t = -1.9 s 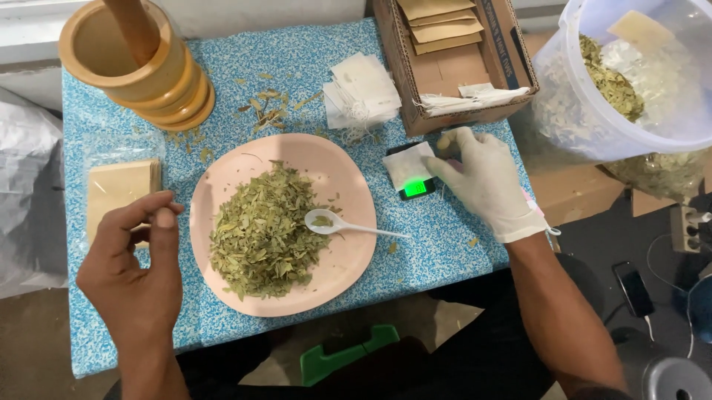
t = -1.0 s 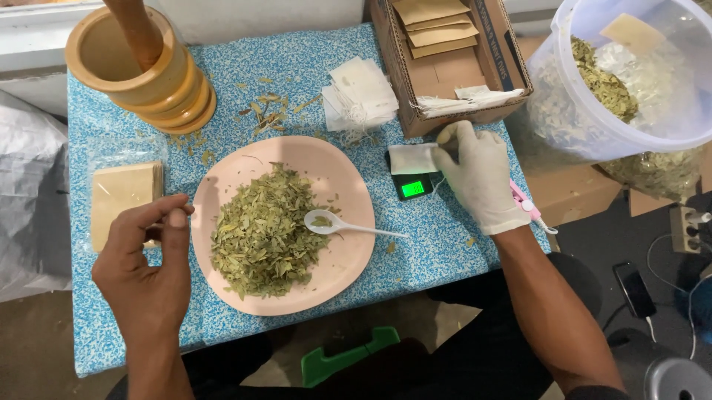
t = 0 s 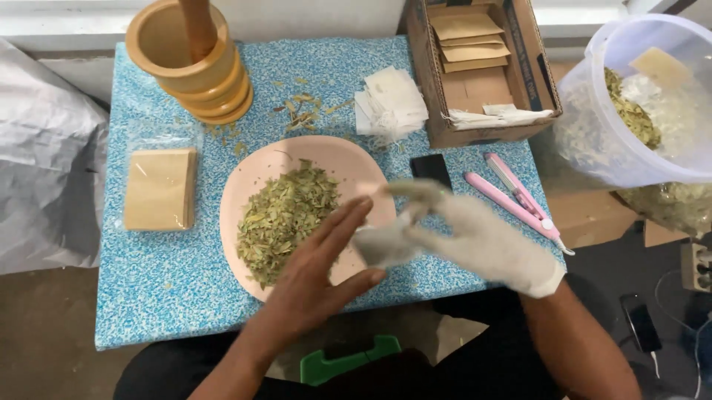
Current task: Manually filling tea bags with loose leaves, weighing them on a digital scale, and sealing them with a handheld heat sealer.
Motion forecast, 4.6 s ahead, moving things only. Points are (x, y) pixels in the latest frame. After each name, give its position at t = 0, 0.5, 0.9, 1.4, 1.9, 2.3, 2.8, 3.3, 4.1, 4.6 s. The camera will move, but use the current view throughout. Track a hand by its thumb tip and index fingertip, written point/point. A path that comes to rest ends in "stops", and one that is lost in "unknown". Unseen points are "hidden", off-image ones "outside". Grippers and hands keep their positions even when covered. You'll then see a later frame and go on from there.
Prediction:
white tea bag: (385, 242) (332, 218) (344, 215) (353, 217) (359, 215) (357, 207) (356, 215) (332, 200) (350, 209) (342, 203)
pink handheld heat sealer: (515, 200) (515, 200) (515, 200) (515, 200) (515, 200) (515, 200) (515, 200) (515, 200) (420, 239) (360, 230)
left hand: (382, 277)/(371, 202) (317, 226)/(331, 214) (338, 231)/(337, 210) (372, 257)/(346, 230) (345, 231)/(346, 222) (337, 221)/(339, 212) (336, 223)/(340, 214) (316, 219)/(314, 188) (328, 227)/(334, 207) (338, 231)/(344, 221)
right hand: (405, 230)/(408, 241) (441, 186)/(433, 176) (459, 223)/(460, 221) (374, 215)/(365, 188) (389, 198)/(383, 142) (364, 205)/(361, 193) (360, 207)/(361, 196) (498, 181)/(539, 196) (440, 242)/(417, 195) (386, 230)/(370, 202)

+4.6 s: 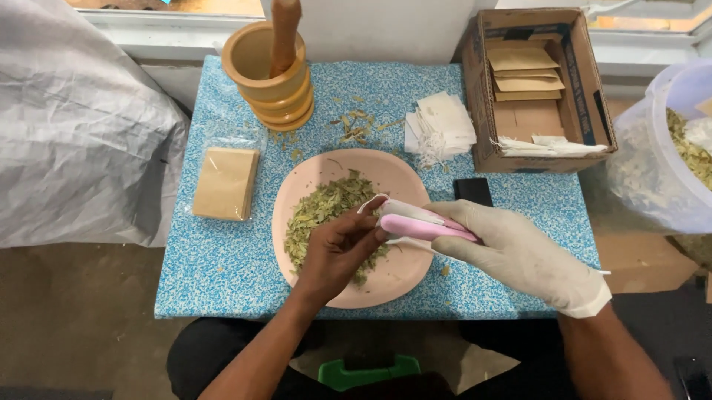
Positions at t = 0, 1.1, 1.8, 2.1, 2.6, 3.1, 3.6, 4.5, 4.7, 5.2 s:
pink handheld heat sealer: (428, 226) (432, 201) (415, 209) stops
left hand: (385, 236)/(391, 228) (394, 201)/(390, 185) (384, 222)/(385, 195) (388, 224)/(392, 198) (395, 219)/(398, 188) (383, 214)/(383, 203) (385, 214)/(382, 212) (379, 213)/(375, 209) (381, 217)/(377, 208) (385, 217)/(379, 211)
right hand: (433, 239)/(417, 214) (418, 214)/(417, 193) (416, 227)/(411, 200) (418, 223)/(414, 198) (419, 222)/(414, 194) (422, 214)/(420, 186) (416, 213)/(408, 189) (418, 212)/(412, 193) (416, 213)/(410, 197) (421, 213)/(419, 194)

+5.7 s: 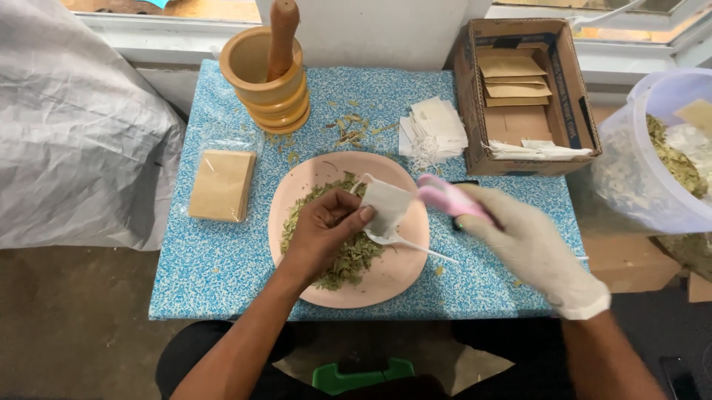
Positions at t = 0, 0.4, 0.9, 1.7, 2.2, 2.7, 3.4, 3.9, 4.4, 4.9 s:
white tea bag: (385, 207) (382, 203) (384, 203) (401, 231) (392, 223) (512, 108) hidden hidden hidden hidden
pink handheld heat sealer: (456, 201) (526, 211) (524, 216) (538, 228) stops
left hand: (369, 213)/(365, 217) (365, 211)/(359, 212) (367, 210)/(363, 208) (385, 239)/(390, 230) (376, 230)/(376, 218) (363, 210)/(371, 201) stops
right hand: (455, 222)/(447, 189) (527, 226)/(536, 204) (518, 232)/(536, 222) (402, 236)/(383, 194) (395, 220)/(385, 179) (524, 109)/(518, 99) (488, 143)/(482, 134) (481, 186)/(485, 150) (481, 177)/(481, 149) (470, 173)/(470, 124)

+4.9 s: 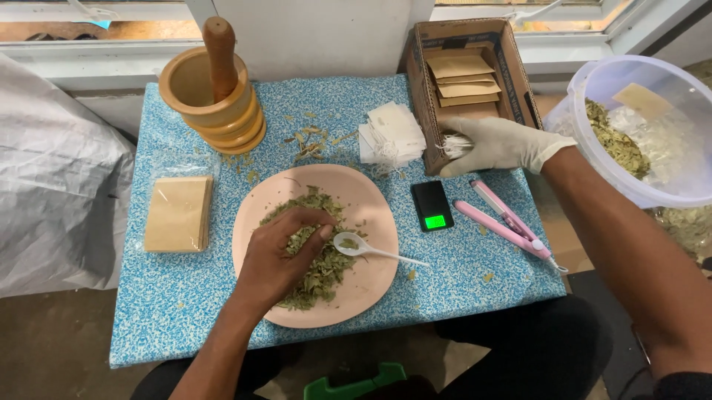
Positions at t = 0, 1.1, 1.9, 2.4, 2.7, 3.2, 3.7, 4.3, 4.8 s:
white tea bag: hidden hidden (393, 126) (380, 167) (344, 229) (349, 229) (340, 232) (341, 234) (330, 238)
left hand: (325, 225)/(332, 216) (309, 221)/(320, 209) (301, 211)/(310, 204) (327, 222)/(312, 179) (351, 247)/(344, 208) (335, 225)/(345, 219) (327, 225)/(341, 226) (336, 233)/(349, 214) (339, 252)/(346, 226)
right hand: (431, 175)/(428, 126) (452, 105)/(454, 100) (413, 143)/(415, 135) (388, 169)/(389, 171) (341, 230)/(355, 235) (365, 215)/(365, 230) (355, 235)/(351, 225) (358, 233)/(343, 231) (353, 232)/(335, 225)

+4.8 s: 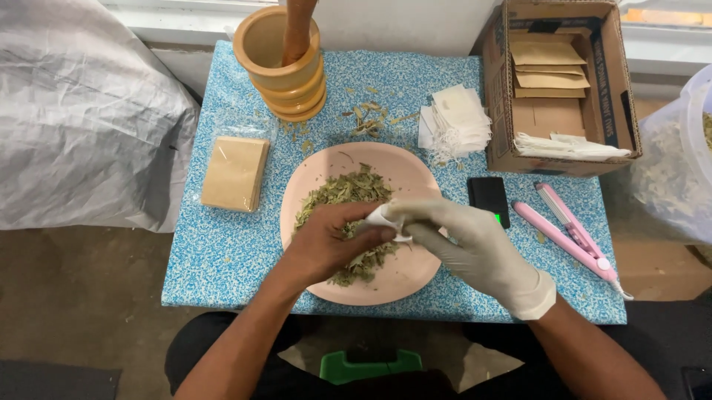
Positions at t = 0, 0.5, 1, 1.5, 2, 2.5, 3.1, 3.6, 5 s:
white tea bag: (384, 221) (324, 202) (322, 211) (333, 219) (349, 228) (363, 239) (365, 251) (361, 256) (368, 229)
white plastic spoon: hidden (412, 239) (423, 231) (402, 237) (417, 225) (419, 226) (396, 239) (394, 240) (410, 213)
left hand: (393, 237)/(403, 211) (337, 212)/(336, 187) (333, 217)/(333, 194) (342, 231)/(344, 204) (358, 244)/(361, 210) (371, 254)/(377, 218) (378, 268)/(385, 211) (382, 272)/(377, 191) (351, 220)/(342, 162)
right hand: (409, 218)/(391, 208) (424, 249)/(441, 246) (463, 221)/(459, 225) (465, 224)/(438, 231) (438, 221)/(436, 221) (446, 224)/(440, 216) (435, 216)/(434, 231) (422, 229)/(418, 227) (497, 205)/(481, 233)

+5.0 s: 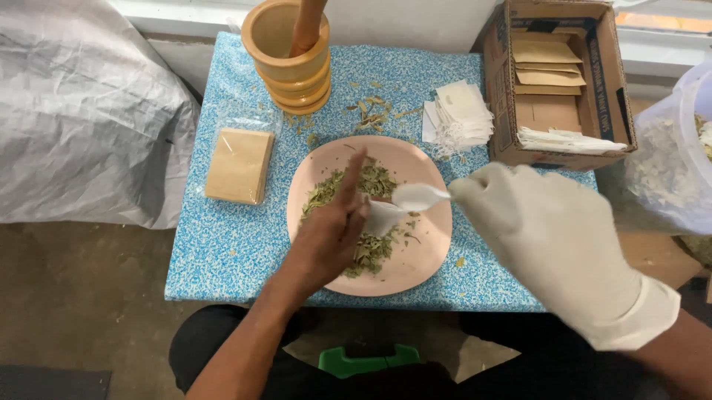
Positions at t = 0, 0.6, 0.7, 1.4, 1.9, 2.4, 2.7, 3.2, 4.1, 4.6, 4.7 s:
white tea bag: (380, 217) (340, 201) (342, 201) (350, 212) (344, 203) (340, 202) (341, 197) (335, 199) (327, 192) (359, 206) (361, 207)
white plastic spoon: (431, 196) (433, 195) (419, 203) (429, 202) (429, 197) (440, 234) (450, 208) (443, 196) (435, 191) (408, 245) (396, 241)
left hand: (364, 207)/(356, 149) (326, 180)/(282, 115) (331, 181)/(280, 113) (347, 197)/(346, 182) (350, 204)/(336, 169) (338, 189)/(336, 162) (335, 184)/(341, 169) (323, 180)/(338, 180) (308, 175)/(328, 176) (348, 192)/(360, 187) (349, 193)/(361, 188)
right hand: (511, 189)/(497, 216) (453, 191)/(456, 194) (435, 195)/(436, 202) (450, 200)/(447, 197) (454, 201)/(449, 199) (466, 229)/(459, 229) (474, 211)/(473, 210) (469, 196)/(468, 198) (461, 196)/(460, 194) (432, 241)/(429, 242) (418, 236)/(414, 237)

